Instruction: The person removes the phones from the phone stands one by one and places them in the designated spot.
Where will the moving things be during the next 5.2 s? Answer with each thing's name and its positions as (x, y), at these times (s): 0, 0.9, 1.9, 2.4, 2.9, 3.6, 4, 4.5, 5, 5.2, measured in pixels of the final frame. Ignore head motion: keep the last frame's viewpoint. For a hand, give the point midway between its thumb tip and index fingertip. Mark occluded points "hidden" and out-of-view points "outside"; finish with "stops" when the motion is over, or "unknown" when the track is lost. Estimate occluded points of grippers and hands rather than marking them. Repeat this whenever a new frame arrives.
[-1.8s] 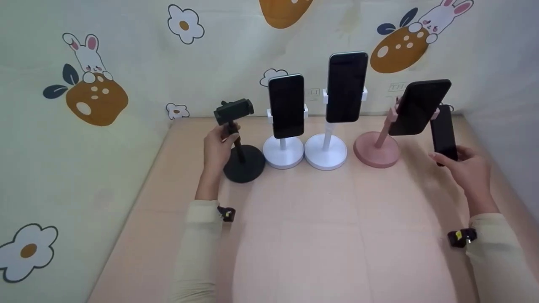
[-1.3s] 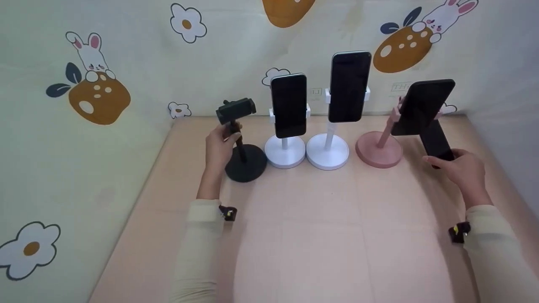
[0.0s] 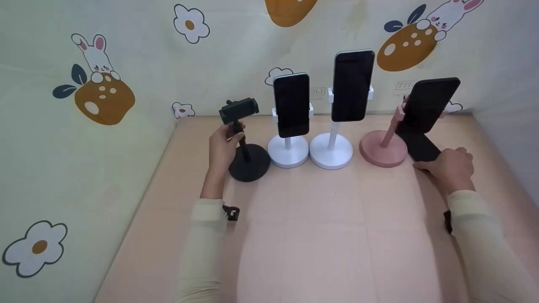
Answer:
left hand: (239, 131) (237, 129) (235, 136) (252, 139) (270, 134) (281, 125) stops
right hand: (426, 167) (428, 169) (433, 152) (422, 152) (411, 156) (404, 160) stops

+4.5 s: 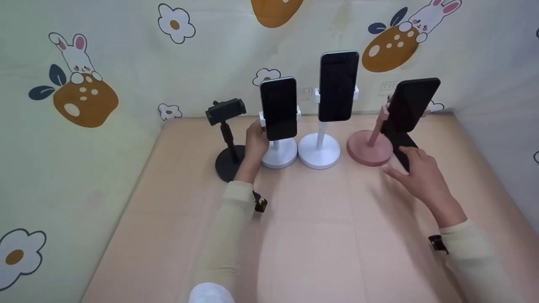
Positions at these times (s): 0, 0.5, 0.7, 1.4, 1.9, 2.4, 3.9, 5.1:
green-edged smartphone: (279, 109) (280, 112) (279, 111) (282, 116) (298, 127) (309, 137) (318, 144) (318, 144)
short white phone stand: (277, 145) (277, 147) (277, 147) (276, 155) (280, 162) (283, 171) (288, 178) (288, 178)
left hand: (268, 127) (270, 127) (269, 126) (270, 134) (276, 146) (281, 158) (287, 170) (286, 161)
right hand: (389, 161) (390, 162) (389, 162) (384, 163) (379, 164) (372, 165) (351, 163) (330, 163)

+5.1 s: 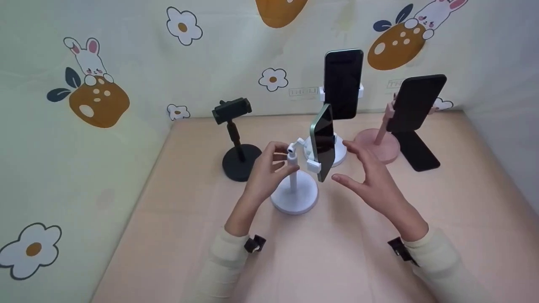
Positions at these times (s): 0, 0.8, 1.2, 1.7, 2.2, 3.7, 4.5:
left hand: (291, 159) (299, 155) (303, 158) (303, 159) (306, 159) (314, 168) (314, 167)
right hand: (335, 161) (318, 164) (317, 162) (316, 162) (317, 161) (317, 161) (321, 163)

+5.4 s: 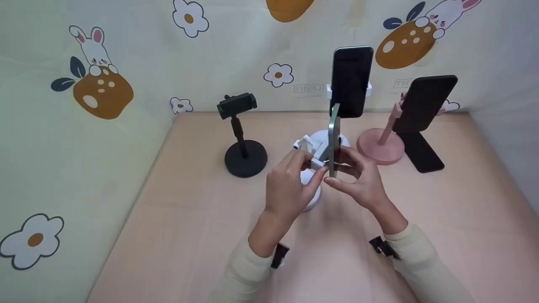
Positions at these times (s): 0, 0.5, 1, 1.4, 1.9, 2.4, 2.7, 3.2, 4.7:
green-edged smartphone: (334, 140) (333, 143) (334, 145) (339, 146) (345, 145) (351, 145) (355, 143) (361, 143) (378, 140)
left hand: (317, 166) (318, 166) (317, 166) (316, 168) (309, 164) (298, 153) (294, 152) (297, 157) (296, 157)
right hand: (325, 165) (326, 167) (329, 169) (333, 169) (339, 169) (344, 168) (347, 167) (350, 166) (366, 164)

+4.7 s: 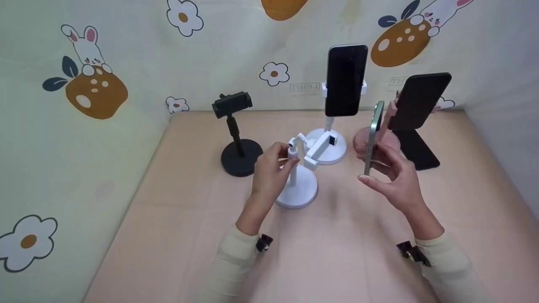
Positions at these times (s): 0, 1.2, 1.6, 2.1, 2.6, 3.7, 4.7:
green-edged smartphone: (374, 138) (410, 133) (422, 131) (434, 130) (452, 129) (492, 122) (482, 125)
short white phone stand: (293, 169) (286, 156) (287, 152) (286, 149) stops
left hand: (293, 156) (282, 136) (284, 131) (282, 130) stops
right hand: (362, 162) (390, 156) (400, 154) (411, 153) (425, 152) (464, 145) (473, 146)

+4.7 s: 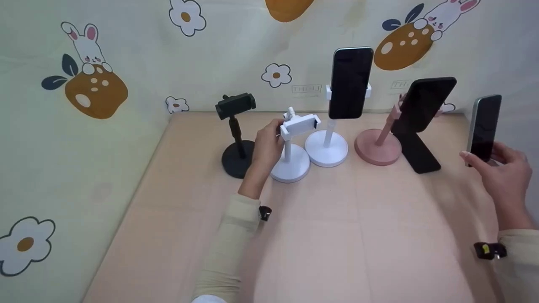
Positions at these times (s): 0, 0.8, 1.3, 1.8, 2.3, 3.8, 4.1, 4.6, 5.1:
green-edged smartphone: (483, 130) (466, 148) (459, 156) (452, 160) stops
left hand: (283, 130) (283, 130) (283, 130) (283, 130) (283, 130) (283, 130) (283, 131) (278, 136) (283, 144)
right hand: (475, 150) (466, 169) (463, 183) (459, 185) (455, 183) (456, 185) (463, 173) (458, 170) (445, 166)

